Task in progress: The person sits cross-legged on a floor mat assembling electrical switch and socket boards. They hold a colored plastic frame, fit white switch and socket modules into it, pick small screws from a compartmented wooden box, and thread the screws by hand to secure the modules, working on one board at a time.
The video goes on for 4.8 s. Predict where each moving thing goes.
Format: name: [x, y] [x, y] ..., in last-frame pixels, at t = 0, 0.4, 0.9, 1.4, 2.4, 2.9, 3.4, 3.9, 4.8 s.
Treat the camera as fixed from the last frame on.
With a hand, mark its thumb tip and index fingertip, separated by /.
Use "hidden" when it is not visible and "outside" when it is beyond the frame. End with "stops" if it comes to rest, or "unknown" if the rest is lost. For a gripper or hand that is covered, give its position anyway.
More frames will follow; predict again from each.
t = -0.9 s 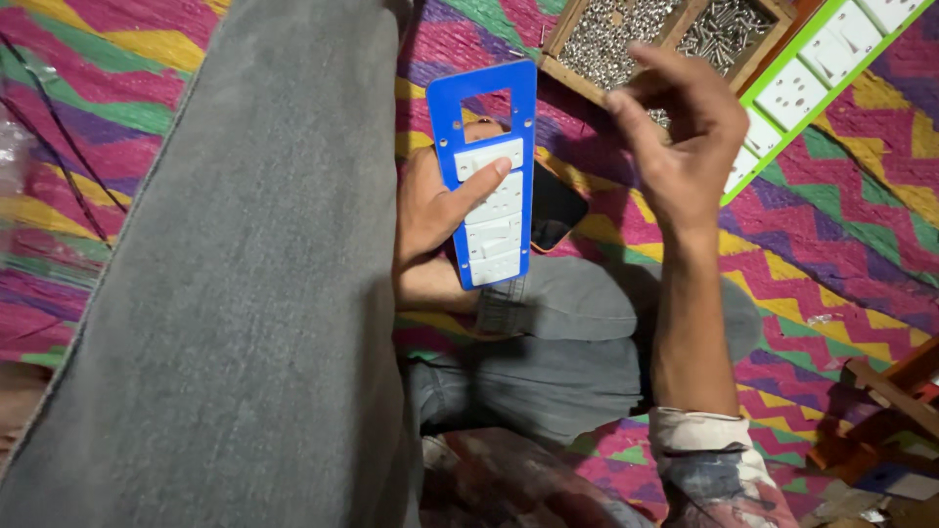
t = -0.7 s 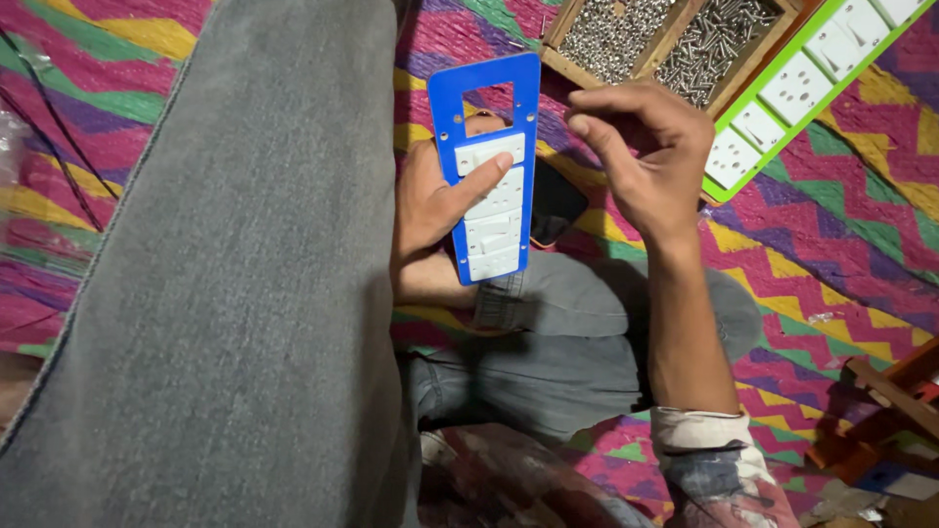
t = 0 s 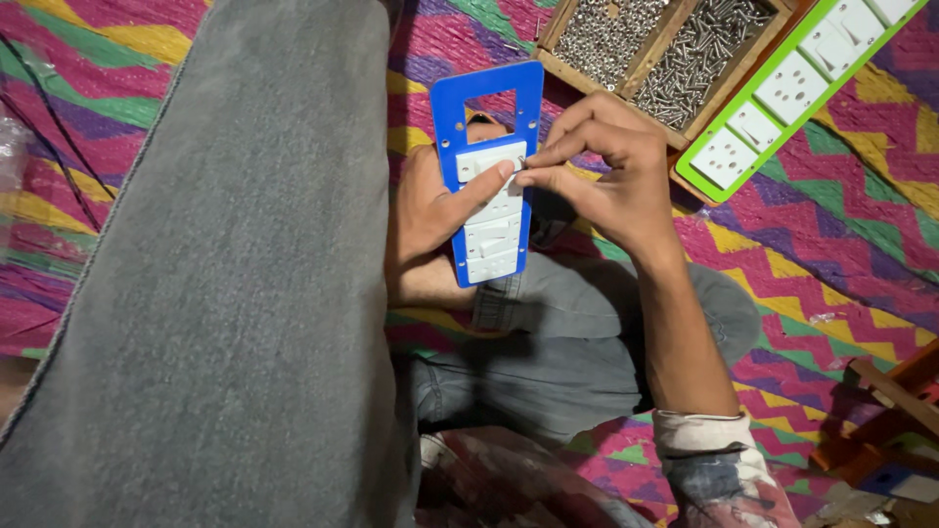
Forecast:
blue switch and socket board: [489, 175] [496, 180] [501, 182] [482, 143] [620, 170] [481, 115] [479, 117] [479, 118] [466, 108]
left hand: [506, 171]/[512, 151] [513, 180]/[523, 153] [519, 176]/[526, 153] [486, 103]/[468, 71] [535, 246]/[536, 163] [438, 86]/[523, 121] [448, 82]/[535, 121] [447, 86]/[535, 126] [425, 77]/[527, 118]
right hand: [526, 174]/[538, 159] [526, 185]/[556, 158] [528, 167]/[548, 142] [497, 187]/[500, 126] [663, 104]/[586, 108] [606, 55]/[622, 15] [603, 20]/[616, 5] [604, 14]/[620, 5] [521, 162]/[515, 142]

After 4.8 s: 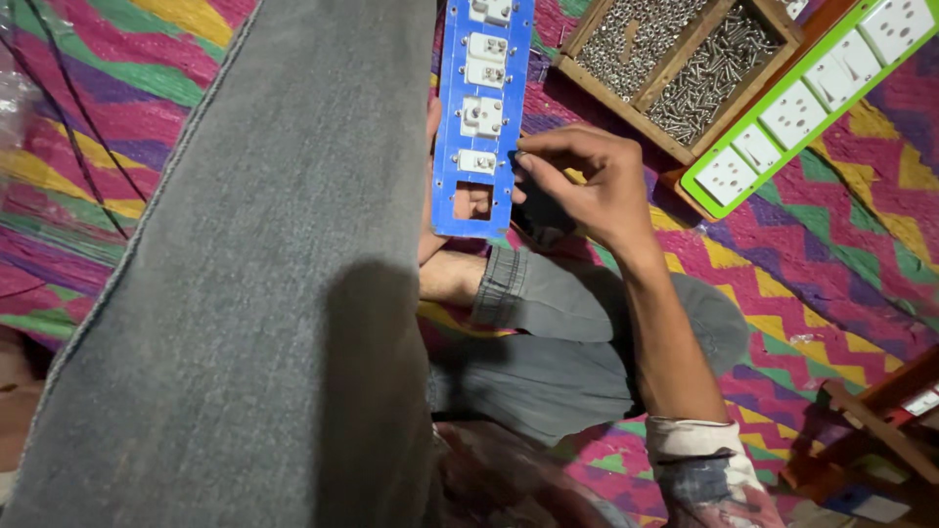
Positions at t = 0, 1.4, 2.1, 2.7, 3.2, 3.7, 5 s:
blue switch and socket board: [481, 103] [481, 96] [479, 94] [478, 96] [478, 94] [484, 100] [536, 95]
small metal nut: [515, 153] [502, 163] [500, 160] [499, 162] [496, 157] [507, 161] hidden
left hand: [444, 69]/[540, 118] [454, 69]/[519, 125] [450, 73]/[525, 123] [444, 75]/[530, 120] [440, 70]/[533, 107] [453, 82]/[541, 120] [550, 191]/[571, 197]
right hand: [529, 163]/[524, 142] [497, 176]/[516, 159] [511, 173]/[524, 161] [510, 175]/[514, 158] [512, 176]/[509, 156] [523, 150]/[536, 139] [722, 91]/[630, 44]

